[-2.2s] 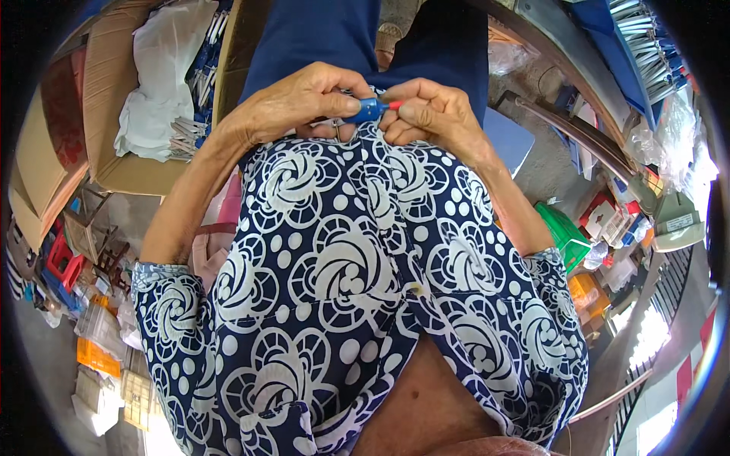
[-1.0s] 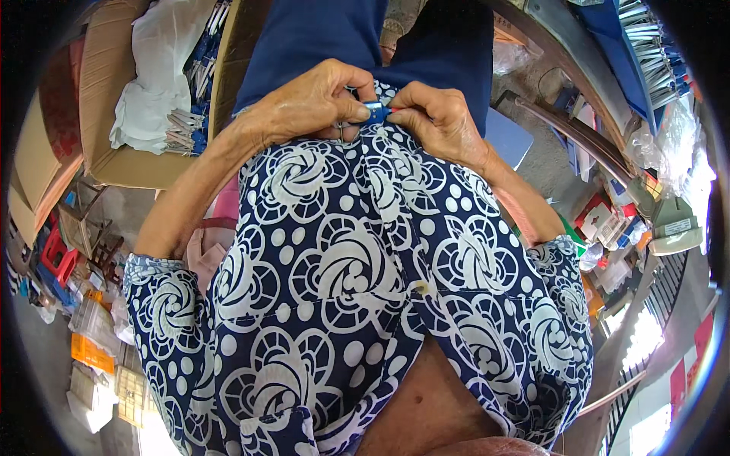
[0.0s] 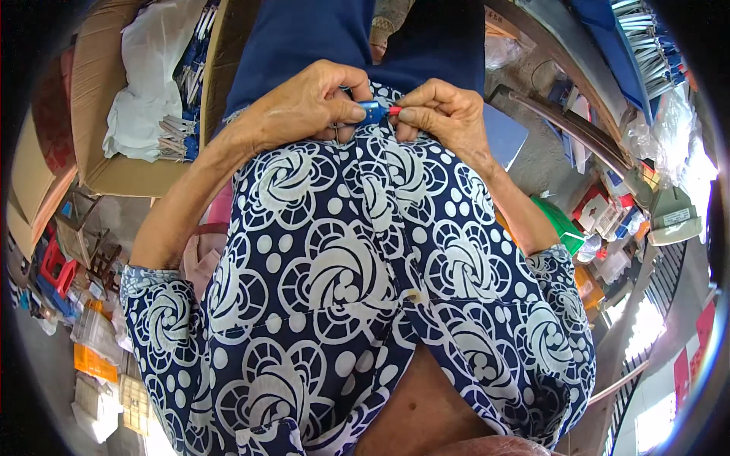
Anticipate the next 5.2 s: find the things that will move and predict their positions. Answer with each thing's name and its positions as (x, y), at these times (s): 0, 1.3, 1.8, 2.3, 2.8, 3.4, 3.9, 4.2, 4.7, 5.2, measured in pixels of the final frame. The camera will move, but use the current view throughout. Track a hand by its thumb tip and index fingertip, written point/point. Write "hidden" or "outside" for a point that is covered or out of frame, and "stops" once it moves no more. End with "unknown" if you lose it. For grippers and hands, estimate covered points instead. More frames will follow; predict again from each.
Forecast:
blue and silver drawing compass: (360, 114) (335, 105) (306, 36) outside outside hidden hidden hidden hidden hidden
small red cap: (395, 111) (386, 84) outside hidden hidden hidden hidden hidden hidden hidden
left hand: (367, 115)/(365, 117) (360, 89)/(359, 94) outside unknown
right hand: (401, 111)/(401, 110) (394, 97)/(385, 80) (400, 75)/(391, 59) (423, 4)/outside outside outside unknown

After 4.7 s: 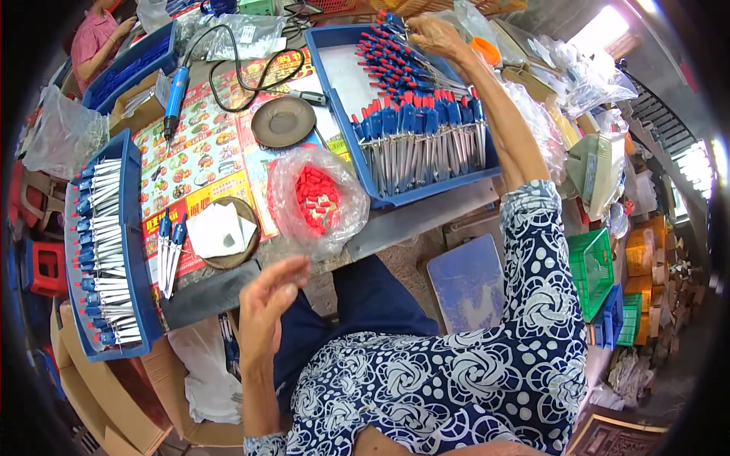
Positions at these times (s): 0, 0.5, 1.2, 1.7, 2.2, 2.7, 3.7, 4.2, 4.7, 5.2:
left hand: (296, 290)/(300, 260) (321, 313)/(323, 285) outside outside outside (239, 367)/(232, 353) (249, 352)/(238, 346) (248, 351)/(242, 348) (240, 351)/(235, 352) (178, 364)/(164, 353)
right hand: (410, 38)/(410, 31) (419, 49)/(415, 45) (436, 47)/(430, 43) (348, 149)/(335, 138) (324, 197)/(321, 190) (332, 189)/(331, 184) (331, 193)/(329, 182) (333, 186)/(331, 177) (336, 180)/(332, 174) (325, 194)/(324, 191)

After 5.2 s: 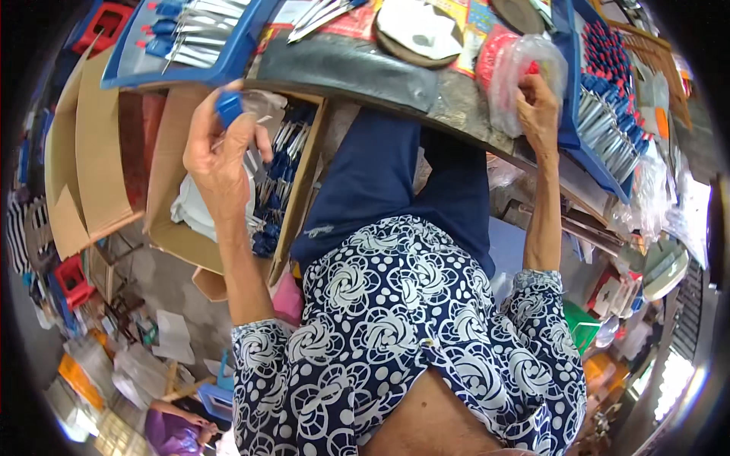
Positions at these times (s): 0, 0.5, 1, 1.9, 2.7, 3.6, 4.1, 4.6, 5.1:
blue and silver drawing compass: (240, 131) (394, 30) (399, 41) (409, 64) (446, 123) (436, 129) (425, 141) (416, 155) (403, 208)
small red cap: (533, 68) hidden hidden (517, 84) (486, 105) (479, 115) (474, 125) (465, 145) (446, 211)
left hand: (246, 113)/(236, 91) (386, 25)/(402, 21) (410, 28)/(401, 24) (414, 74)/(421, 54) (462, 133)/(461, 118) (455, 139)/(455, 119) (442, 146)/(450, 123) (432, 159)/(443, 139) (410, 215)/(425, 199)
right hand: (515, 87)/(516, 84) (506, 85)/(507, 79) (505, 84)/(507, 79) (522, 86)/(522, 80) (497, 105)/(485, 93) (490, 116)/(479, 104) (481, 124)/(473, 118) (471, 147)/(462, 138) (454, 209)/(449, 205)

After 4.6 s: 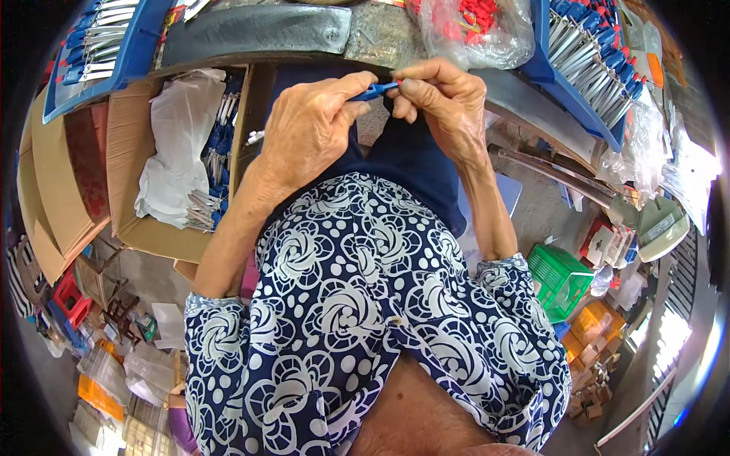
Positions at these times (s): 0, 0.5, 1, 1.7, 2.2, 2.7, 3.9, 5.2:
blue and silver drawing compass: (336, 104) (334, 167) (335, 195) (331, 196) (330, 197) (337, 143) hidden hidden
small red cap: (399, 83) (388, 163) (385, 194) (378, 199) (377, 167) (375, 131) hidden hidden
left hand: (357, 105)/(368, 79) (344, 174)/(359, 152) (349, 203)/(361, 186) (349, 202)/(359, 190) (356, 201)/(361, 191) (356, 155)/(360, 135) unknown
right hand: (406, 84)/(396, 75) (397, 161)/(392, 156) (391, 193)/(394, 189) (384, 196)/(388, 196) (376, 195)/(378, 195) (384, 162)/(378, 142) unknown

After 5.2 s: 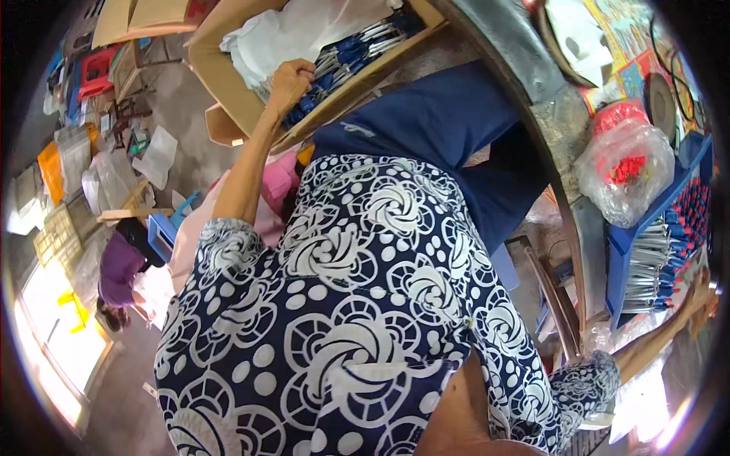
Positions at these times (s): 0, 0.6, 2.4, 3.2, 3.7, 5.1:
blue and silver drawing compass: hidden hidden (302, 34) (576, 25) hidden (531, 75)
left hand: (309, 71)/(316, 66) (289, 82)/(293, 87) (308, 44)/(313, 30) (581, 26)/(591, 26) (603, 51)/(596, 37) (542, 106)/(545, 84)
right hand: (688, 163)/(698, 159) (693, 294)/(692, 291) (594, 247)/(599, 240) (549, 243)/(551, 241) (550, 238)/(550, 235) (630, 167)/(635, 171)

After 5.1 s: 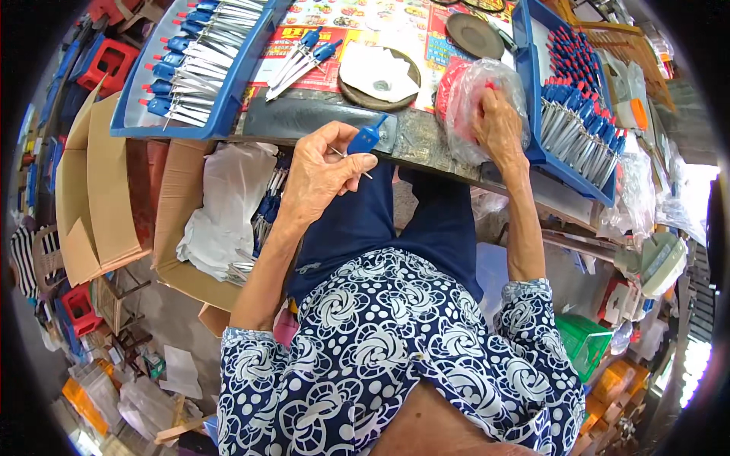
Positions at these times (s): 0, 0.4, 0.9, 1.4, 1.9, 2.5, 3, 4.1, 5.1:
blue and silver drawing compass: (352, 150) (394, 155) (438, 151) (439, 155) (429, 161) (417, 172) (400, 184) (377, 265) (375, 267)
small red cap: hidden hidden (485, 120) (482, 129) (474, 142) (463, 158) (449, 169) (421, 262) (419, 263)
left hand: (374, 160)/(366, 145) (411, 164)/(407, 145) (456, 156)/(451, 146) (458, 161)/(451, 153) (443, 171)/(442, 156) (431, 180)/(430, 162) (421, 186)/(424, 171) (390, 269)/(397, 256) (398, 269)/(400, 258)
right hand: (479, 105)/(484, 102) (478, 108)/(484, 99) (496, 120)/(492, 113) (493, 130)/(483, 119) (481, 142)/(474, 134) (469, 157)/(463, 149) (454, 170)/(451, 161) (428, 258)/(423, 257) (419, 267)/(420, 263)

